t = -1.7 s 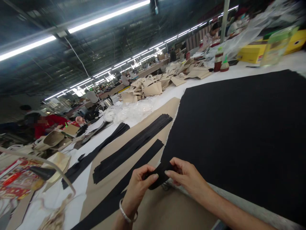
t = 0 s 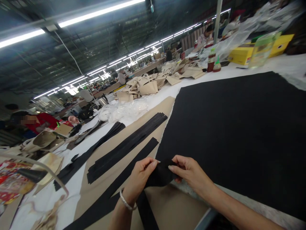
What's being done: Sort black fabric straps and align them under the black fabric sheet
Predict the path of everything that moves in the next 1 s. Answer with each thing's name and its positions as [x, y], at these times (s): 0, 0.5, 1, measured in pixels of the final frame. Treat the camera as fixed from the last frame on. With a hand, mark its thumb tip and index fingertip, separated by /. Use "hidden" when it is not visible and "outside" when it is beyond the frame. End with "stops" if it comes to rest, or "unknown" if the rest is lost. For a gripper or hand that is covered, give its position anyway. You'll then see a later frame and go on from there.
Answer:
right hand: [169, 167]/[173, 171] [169, 170]/[169, 166] [169, 170]/[169, 165]

